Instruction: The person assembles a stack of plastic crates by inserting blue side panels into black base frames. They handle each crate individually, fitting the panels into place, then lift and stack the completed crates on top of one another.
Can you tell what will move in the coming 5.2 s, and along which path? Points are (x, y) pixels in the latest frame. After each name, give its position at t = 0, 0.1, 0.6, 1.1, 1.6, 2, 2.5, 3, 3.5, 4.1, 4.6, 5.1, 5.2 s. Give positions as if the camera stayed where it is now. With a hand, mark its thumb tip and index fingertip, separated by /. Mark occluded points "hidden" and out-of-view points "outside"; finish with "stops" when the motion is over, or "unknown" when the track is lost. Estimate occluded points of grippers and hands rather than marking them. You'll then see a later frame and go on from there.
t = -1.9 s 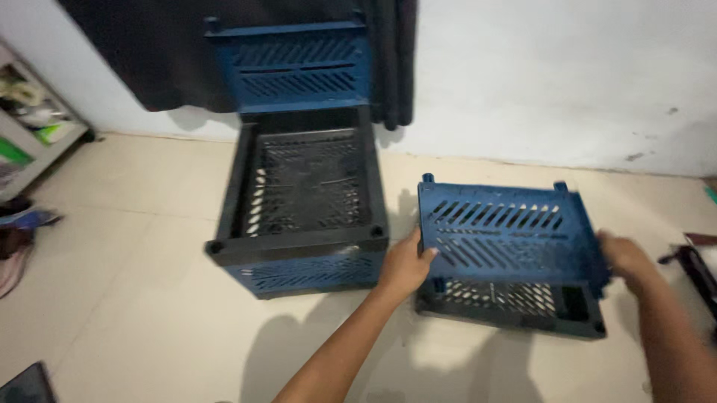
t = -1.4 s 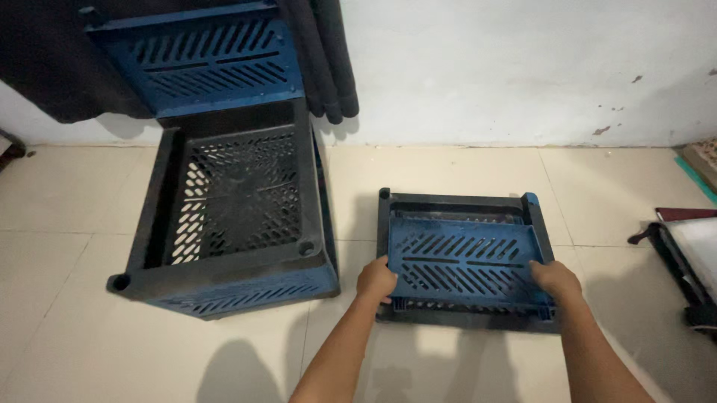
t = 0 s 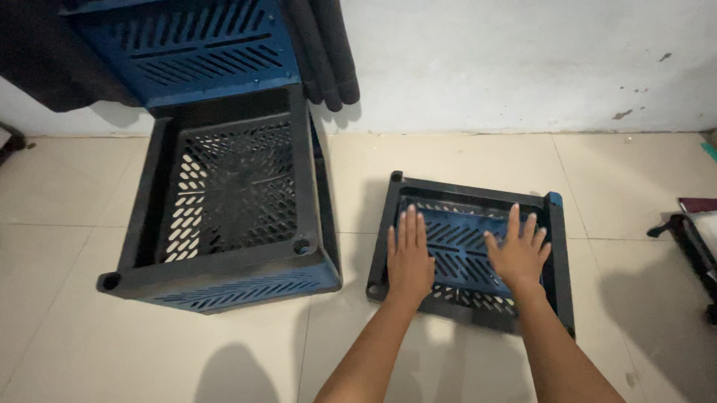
blue slotted side panel: (193, 47) (193, 47) (193, 47) (313, 80) (326, 89) (331, 115) (286, 174) (284, 161) (281, 186) (265, 194) (272, 192) (285, 185) (289, 182)
black perforated crate tray: (224, 196) (224, 196) (219, 193) (229, 209) (219, 204) (203, 208) (146, 202) (145, 208) (148, 196) (138, 175) (198, 128) (189, 117) (191, 116)
black perforated crate tray: hidden hidden hidden (294, 279) (306, 262) (283, 285) (170, 274) (180, 272) (176, 265) (277, 303) (291, 296) (281, 292) (281, 292)
blue slotted side panel: hidden hidden hidden (360, 216) (359, 230) (348, 270) (314, 222) (315, 215) (285, 277) (282, 270) (277, 274) (201, 304) (201, 304)
blue slotted side panel: (241, 292) (241, 292) (241, 292) (208, 343) (167, 326) (125, 310) (80, 263) (80, 264) (96, 249) hidden hidden hidden hidden
left hand: (433, 259)/(417, 214) (419, 241)/(414, 196) (321, 206)/(286, 167) (244, 311)/(260, 244) (282, 287)/(258, 228) (246, 325)/(236, 239) (251, 336)/(227, 249) (269, 300)/(255, 274) (239, 313)/(227, 266) (202, 318)/(188, 261) (182, 265)/(152, 241) (187, 265)/(160, 241) (188, 266)/(159, 240)
right hand: (486, 235)/(517, 206) (484, 227)/(515, 197) (405, 194)/(428, 156) (369, 183)/(404, 143) (361, 187)/(379, 179) (340, 237)/(358, 204) (229, 302)/(257, 277) (218, 291)/(260, 283) (286, 215)/(299, 210) (325, 170)/(336, 137) (350, 208)/(356, 180) (49, 259)/(10, 170) (28, 249)/(37, 172)

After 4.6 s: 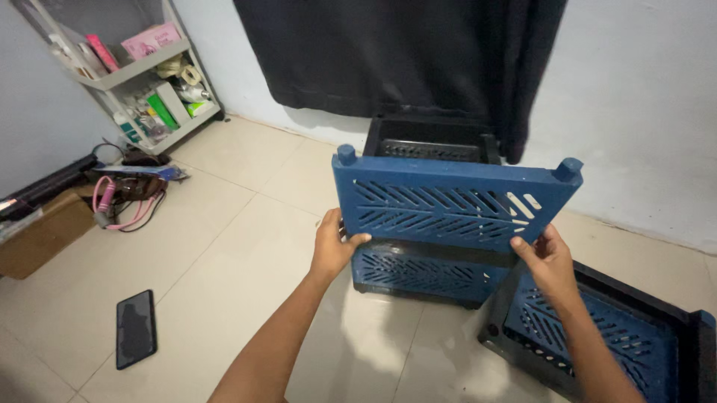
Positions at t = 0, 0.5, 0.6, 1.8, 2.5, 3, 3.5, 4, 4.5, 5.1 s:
blue slotted side panel: (446, 208) (464, 206) (467, 205) (495, 206) (492, 212) (493, 212) (498, 190) (477, 197) (462, 189) (388, 190)
black perforated crate tray: (431, 148) (429, 138) (429, 138) (432, 144) (423, 146) (415, 147) (399, 149) (429, 135) (436, 123) (441, 142)
black perforated crate tray: (414, 298) (401, 291) stops
blue slotted side panel: (423, 273) (385, 270) stops
left hand: (369, 238)/(354, 213) (369, 239)/(354, 215) (368, 240)/(352, 215) (379, 235)/(376, 198) (377, 256)/(369, 229) (379, 258)/(372, 198) (384, 250)/(371, 221) (376, 247)/(366, 200) (372, 214)/(347, 166) (502, 238)/(531, 201)
right hand: (515, 241)/(522, 221) (338, 201)/(353, 142) (330, 190)/(356, 147) (362, 229)/(359, 209) (376, 248)/(371, 233) (388, 250)/(381, 234) (368, 235)/(364, 215) (372, 259)/(368, 248) (519, 235)/(527, 220) (459, 263)/(465, 245)

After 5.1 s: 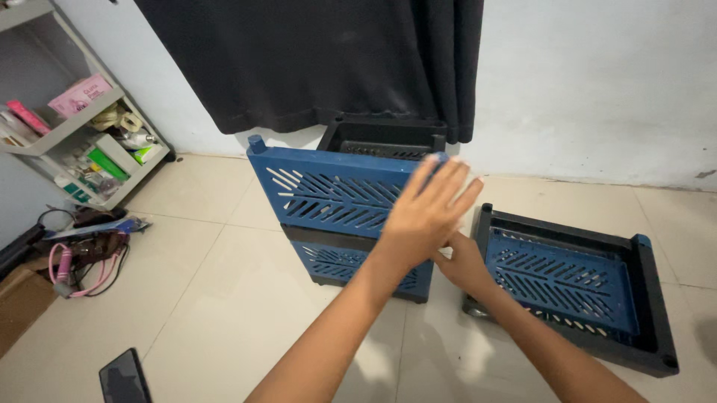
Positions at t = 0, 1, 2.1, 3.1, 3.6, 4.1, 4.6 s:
blue slotted side panel: (342, 196) (326, 169) (360, 182) (588, 221) (563, 269) (566, 271) (569, 271)
black perforated crate tray: (383, 139) (412, 212) (391, 185) stops
left hand: (455, 219)/(472, 180) (421, 218)/(416, 187) (292, 202)/(274, 180) (510, 236)/(501, 216) (493, 276)/(477, 261) (499, 279)/(483, 259) (529, 270)/(520, 241)
right hand: (426, 250)/(429, 232) (425, 248)/(432, 232) (434, 223)/(442, 210) (664, 278)/(669, 282) (629, 315)/(647, 332) (632, 318)/(645, 330) (607, 280)/(635, 263)

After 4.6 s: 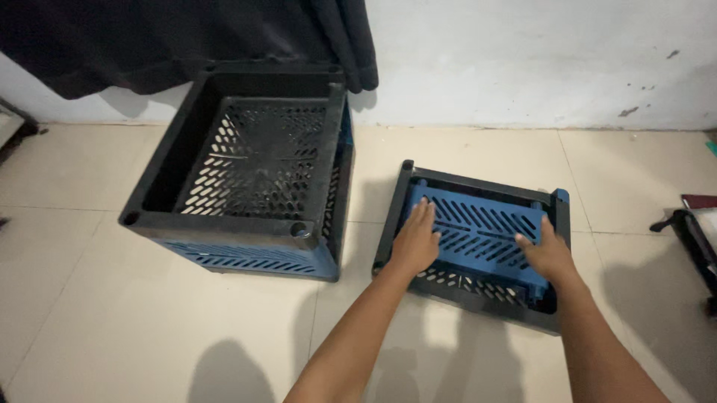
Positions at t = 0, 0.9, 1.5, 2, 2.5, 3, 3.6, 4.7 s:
blue slotted side panel: (477, 233) (465, 254) stops
black perforated crate tray: (249, 157) (239, 159) (238, 200) (266, 172) (242, 192) (239, 199) (236, 197) (261, 185)
black perforated crate tray: (334, 207) (268, 284) (205, 293) (230, 261) (220, 297) (267, 282) stops
blue slotted side panel: (247, 259) (231, 274) (292, 294) (305, 294) (318, 293) hidden hidden outside
blue slotted side panel: (346, 129) (238, 186) (141, 238) (158, 232) (148, 306) (151, 321) (151, 321) (212, 318)
left hand: (438, 234)/(430, 202) (235, 243)/(229, 213) (280, 338)/(287, 299) (328, 283)/(326, 245) (361, 249)/(346, 219) (360, 242)/(378, 218) (300, 255)/(320, 197) (203, 295)/(214, 262)
right hand: (518, 236)/(547, 214) (302, 252)/(297, 216) (366, 209)/(361, 174) (368, 226)/(373, 197) (356, 244)/(363, 220) (347, 236)/(363, 224) (372, 222)/(376, 208) (224, 297)/(231, 299)

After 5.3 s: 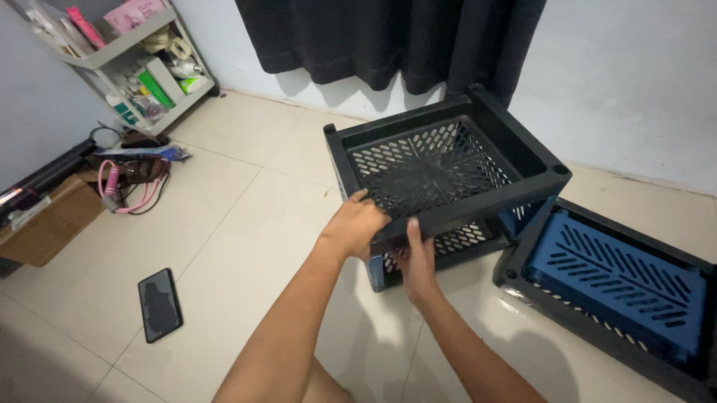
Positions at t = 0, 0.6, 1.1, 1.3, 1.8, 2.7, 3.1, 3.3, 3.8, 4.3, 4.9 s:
black perforated crate tray: (439, 170) (426, 162) (426, 174) (421, 173) (426, 173) (440, 173) (437, 175) (439, 176) (458, 169) (448, 164) (464, 146)
black perforated crate tray: (454, 244) (416, 270) (407, 285) (364, 223) (441, 213) stops
blue slotted side panel: (527, 215) (527, 215) (527, 215) (527, 215) (527, 215) (527, 215) (527, 215) (340, 233) (357, 221) (353, 220) (384, 232)
blue slotted side panel: (375, 269) (421, 251) (464, 254) (450, 259) (497, 258) (512, 248) stops
left hand: (364, 256)/(382, 226) (370, 239)/(368, 209) (420, 279)/(417, 238) (399, 273)/(414, 238) (475, 271)/(465, 244) (429, 239)/(426, 215) (334, 215)/(313, 171) (347, 237)/(329, 206) (360, 232)/(345, 231) (357, 229)/(344, 227) (344, 179)/(345, 163)
right hand: (412, 229)/(413, 220) (525, 181)/(512, 189) (550, 193)/(533, 188) (502, 210)/(515, 196) (465, 259)/(515, 226) (454, 261)/(480, 248) (411, 222)/(406, 224) (402, 220)/(399, 221) (426, 215)/(404, 193) (461, 213)/(428, 191) (517, 213)/(531, 195)

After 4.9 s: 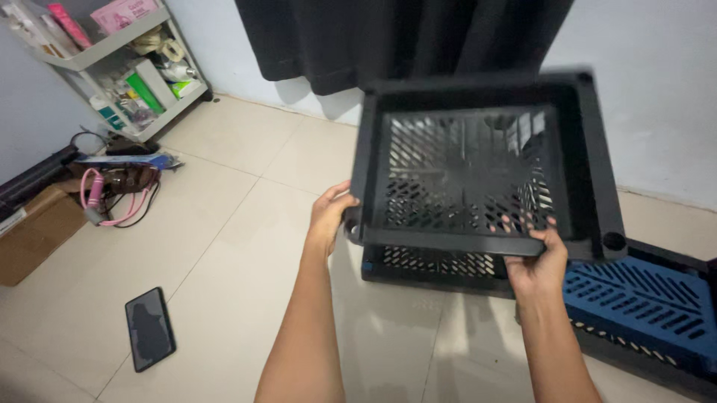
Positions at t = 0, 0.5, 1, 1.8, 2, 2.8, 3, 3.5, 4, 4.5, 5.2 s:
black perforated crate tray: (479, 168) (488, 180) (489, 173) (609, 184) (668, 141) outside outside (690, 286) (676, 296) (682, 311) (682, 311)
blue slotted side panel: (393, 251) (417, 260) (417, 260) (417, 260) (417, 260) (417, 260) (417, 260) (417, 260) (417, 260) (408, 238) (638, 163)
left hand: (356, 199)/(355, 182) (367, 177)/(372, 172) (341, 181)/(360, 183) (401, 96)/(422, 91) (460, 90)/(483, 102) (676, 276)/(645, 245) (650, 298)/(627, 275) (530, 293)/(518, 282) (519, 299)/(503, 278) (396, 278)/(398, 262) (546, 200)/(560, 189)
right hand: (532, 237)/(545, 219) (553, 217)/(530, 219) (554, 199)/(534, 197) (633, 243)/(606, 221) (667, 231)/(638, 205) outside outside (695, 346)/(677, 337) (699, 355)/(699, 371) (687, 303)/(702, 303) (706, 221)/(661, 206)

